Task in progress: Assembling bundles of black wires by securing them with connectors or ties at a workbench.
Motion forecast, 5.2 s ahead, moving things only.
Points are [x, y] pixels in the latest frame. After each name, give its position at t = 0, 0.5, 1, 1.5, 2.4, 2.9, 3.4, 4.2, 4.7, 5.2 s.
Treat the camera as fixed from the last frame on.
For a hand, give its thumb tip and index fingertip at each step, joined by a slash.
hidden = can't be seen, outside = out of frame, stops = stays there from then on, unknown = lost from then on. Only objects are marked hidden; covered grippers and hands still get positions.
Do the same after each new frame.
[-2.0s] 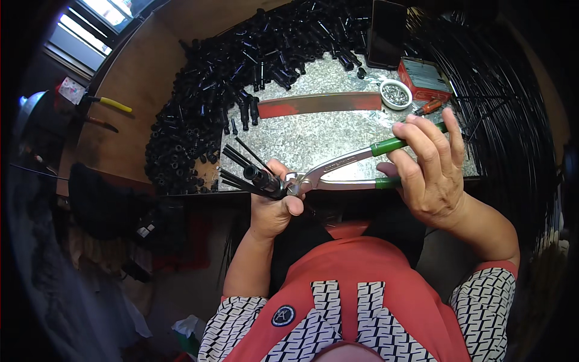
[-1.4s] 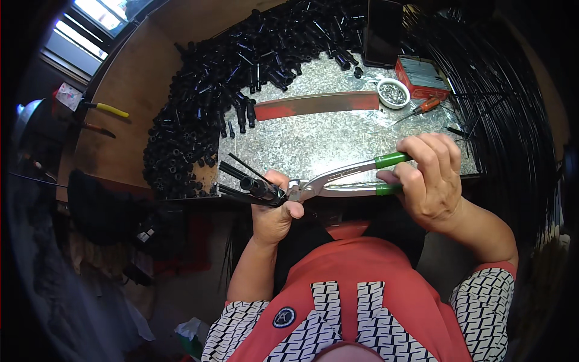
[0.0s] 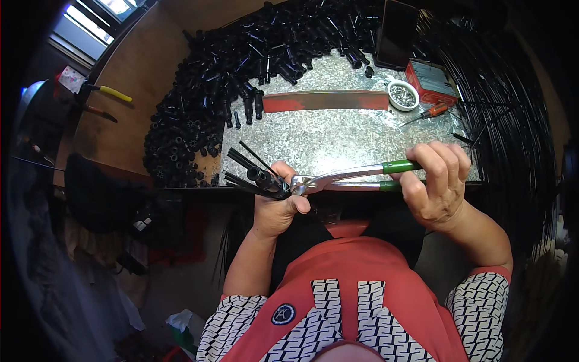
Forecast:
green-handled metal pincers: [364, 177] [365, 185] [372, 236] [369, 228] [360, 201] [373, 195] [363, 201] [385, 86] [371, 91] [371, 88]
bundle of black wire ribs: [268, 183] [269, 185] [289, 212] [285, 199] [280, 181] [305, 184] [300, 183] [298, 202] [290, 196] [284, 193]
left hand: [306, 208]/[290, 186] [304, 212]/[290, 187] [317, 243]/[322, 194] [316, 234]/[323, 186] [308, 218]/[318, 178] [338, 223]/[333, 180] [331, 218]/[326, 182] [335, 233]/[321, 179] [325, 227]/[315, 175] [320, 223]/[307, 173]
right hand: [403, 173]/[410, 172] [397, 187]/[413, 183] [401, 270]/[387, 256] [396, 234]/[392, 239] [390, 214]/[398, 208] [401, 211]/[385, 179] [379, 218]/[372, 201] [414, 101]/[414, 98] [398, 96]/[397, 96] [396, 98]/[394, 94]

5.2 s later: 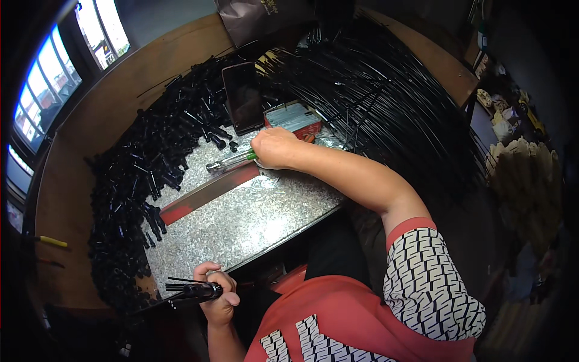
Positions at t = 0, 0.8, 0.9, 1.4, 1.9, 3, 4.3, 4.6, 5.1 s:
green-handled metal pincers: [241, 159] [254, 237] [257, 237] [235, 254] [205, 276] [265, 255] [270, 269] [262, 263] [278, 196]
bundle of black wire ribs: [203, 291] [225, 267] [226, 267] [216, 278] [202, 288] [198, 287] [208, 288] [197, 287] [175, 303]
left hand: [239, 301]/[214, 265] [259, 277]/[225, 246] [261, 276]/[226, 246] [251, 279]/[221, 251] [234, 294]/[204, 251] [224, 305]/[224, 264] [245, 286]/[229, 271] [226, 293]/[212, 264] [118, 323]/[131, 286]
right hand: [265, 155]/[263, 153] [239, 268]/[230, 262] [240, 269]/[231, 263] [236, 271]/[230, 266] [228, 283]/[219, 272] [279, 249]/[243, 247] [292, 261]/[253, 262] [284, 264]/[248, 251] [294, 306]/[276, 299]

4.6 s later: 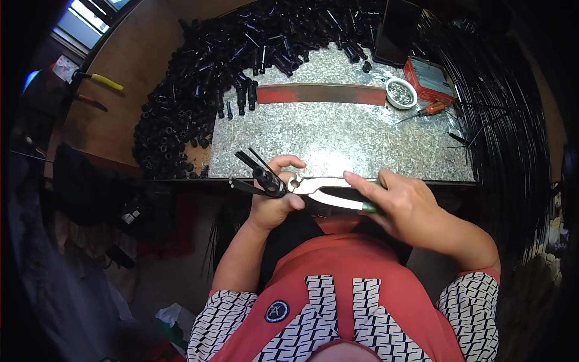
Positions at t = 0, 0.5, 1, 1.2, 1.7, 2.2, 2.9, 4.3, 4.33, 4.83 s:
green-handled metal pincers: [344, 193] [391, 140] stops
bundle of black wire ribs: [268, 182] [232, 187] [426, 208] [371, 193] [345, 189] [340, 165] [347, 156] [337, 158] stops
left hand: [301, 204]/[298, 165] [144, 184]/[189, 146] [347, 264]/[358, 249] [342, 196]/[325, 133] [326, 142]/[326, 133] [332, 113]/[328, 106] [216, 140]/[211, 137] [293, 99]/[296, 70] [293, 100]/[295, 70] [304, 112]/[302, 76]
right hand: [372, 207]/[352, 173] [348, 254]/[335, 237] [450, 217]/[442, 201] [344, 215]/[353, 212] [342, 219]/[342, 198] [340, 141]/[349, 143] [353, 112]/[355, 114] [327, 123]/[327, 125] [327, 123]/[327, 125] [325, 131]/[325, 129]

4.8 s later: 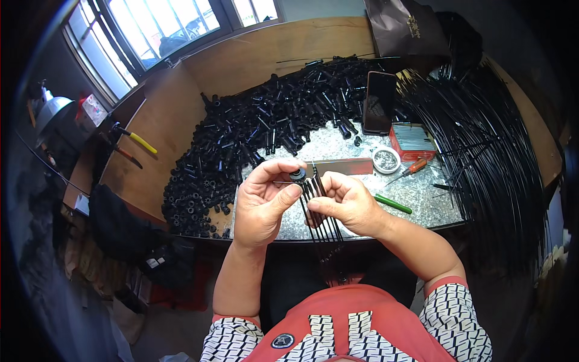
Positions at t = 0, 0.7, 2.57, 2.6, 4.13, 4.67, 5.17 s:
green-handled metal pincers: [380, 199] [380, 199] [380, 199] [380, 199] [368, 200] [360, 192] [357, 204]
bundle of black wire ribs: [320, 217] [319, 223] [314, 213] [312, 212] [284, 234] [281, 234] [300, 236]
round black plastic connector cap: [298, 175] [296, 179] [286, 169] [284, 167] [275, 226] [277, 231] [297, 232]
left hand: [297, 190]/[294, 165] [293, 190]/[293, 172] [300, 185]/[285, 153] [297, 184]/[286, 155] [296, 219]/[282, 195] [296, 222]/[283, 203] [329, 254]/[295, 208]
right hand: [313, 201]/[315, 199] [310, 198]/[308, 207] [303, 202]/[312, 197] [303, 202]/[312, 198] [369, 214]/[378, 205] [365, 212]/[379, 209] [376, 200]/[374, 189]

